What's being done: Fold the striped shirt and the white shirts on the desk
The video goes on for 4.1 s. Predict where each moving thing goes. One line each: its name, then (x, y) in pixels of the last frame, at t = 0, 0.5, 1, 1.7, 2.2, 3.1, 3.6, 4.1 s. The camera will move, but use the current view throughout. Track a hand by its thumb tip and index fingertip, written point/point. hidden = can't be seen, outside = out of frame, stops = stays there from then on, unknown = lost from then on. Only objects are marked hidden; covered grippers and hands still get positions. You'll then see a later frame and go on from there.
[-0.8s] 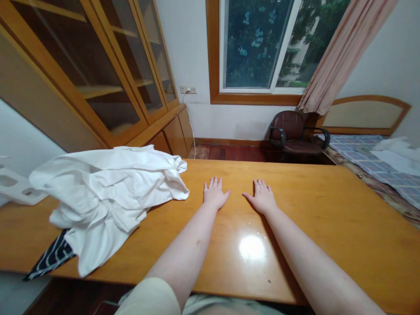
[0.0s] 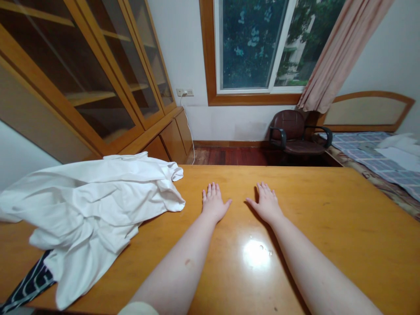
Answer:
white button-up shirt: (82, 208) (82, 208) (82, 208) (82, 208) (82, 208) (82, 208) (97, 216) (127, 233)
right hand: (247, 199)/(258, 184) (246, 200)/(256, 187) (246, 201)/(257, 187) (246, 201)/(256, 187) (254, 193)/(254, 190) (257, 191)/(252, 192) stops

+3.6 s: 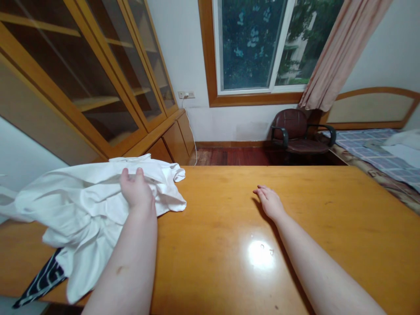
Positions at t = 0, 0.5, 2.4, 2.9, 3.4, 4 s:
white button-up shirt: (104, 215) (131, 230) (240, 210) (242, 212) (238, 212) (233, 213)

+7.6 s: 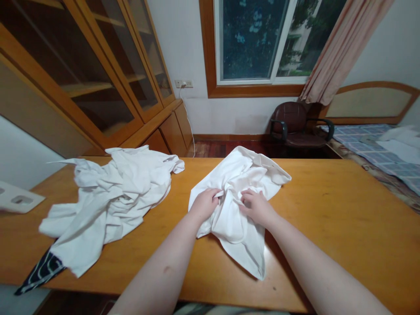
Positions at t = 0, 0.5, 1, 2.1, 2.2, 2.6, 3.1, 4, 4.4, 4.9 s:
white button-up shirt: (238, 199) (244, 207) (250, 218) (253, 225) (253, 225) (251, 227) (249, 227) (248, 228) (250, 227) (257, 229)
right hand: (240, 209)/(241, 207) (314, 174)/(302, 170) (345, 182)/(337, 173) (267, 193)/(266, 185) (267, 192)/(266, 182) (262, 192)/(262, 178) (262, 187)/(272, 166) (281, 179)/(284, 176) (300, 177)/(302, 181) (307, 178)/(323, 177)

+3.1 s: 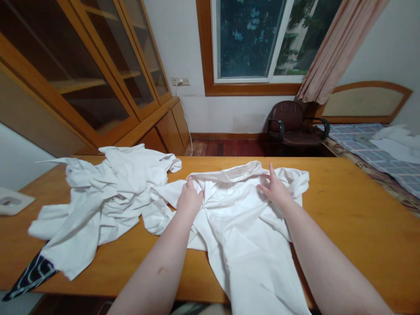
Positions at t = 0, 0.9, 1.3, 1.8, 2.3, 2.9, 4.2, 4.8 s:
white button-up shirt: (246, 226) (245, 227) (248, 226) (254, 227) (253, 226) (248, 217) (248, 212) (248, 213)
left hand: (201, 190)/(191, 176) (200, 183)/(188, 171) (188, 179)/(173, 170) (210, 193)/(210, 182) (212, 196)/(208, 182) (214, 198)/(208, 182) (215, 197)/(212, 182) (218, 198)/(220, 186)
right hand: (260, 185)/(269, 164) (278, 177)/(281, 174) (296, 176)/(299, 179) (304, 176)/(319, 175) (264, 186)/(261, 182) (249, 173)/(249, 157) (230, 163)/(229, 159) (229, 180)/(228, 174)

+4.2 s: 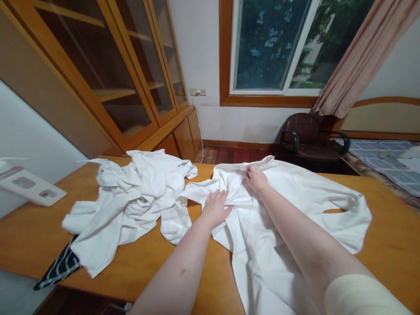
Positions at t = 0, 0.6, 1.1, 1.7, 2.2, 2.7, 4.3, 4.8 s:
white button-up shirt: (266, 227) (266, 229) (262, 230) (265, 226) (262, 222) (261, 222) (259, 231) (260, 238)
left hand: (231, 208)/(228, 192) (236, 210)/(237, 196) (238, 213)/(231, 195) (246, 216)/(245, 199) (237, 211)/(238, 194) (227, 211)/(228, 198) (230, 288)/(235, 286) outside
right hand: (246, 174)/(246, 170) (246, 191)/(244, 185) (270, 209)/(274, 197) (270, 203)/(274, 191) (273, 217)/(272, 200) (281, 221)/(277, 209) (290, 279)/(277, 246) (297, 260)/(293, 237)

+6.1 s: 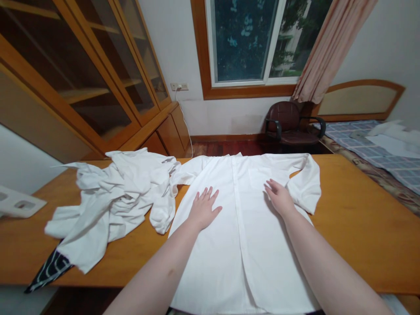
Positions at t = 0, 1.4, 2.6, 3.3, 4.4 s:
left hand: (220, 207)/(218, 191) (243, 191)/(238, 178) unknown
right hand: (265, 188)/(265, 181) (265, 197)/(270, 184) (259, 183)/(264, 173) (284, 176)/(288, 169) (298, 178)/(301, 171)

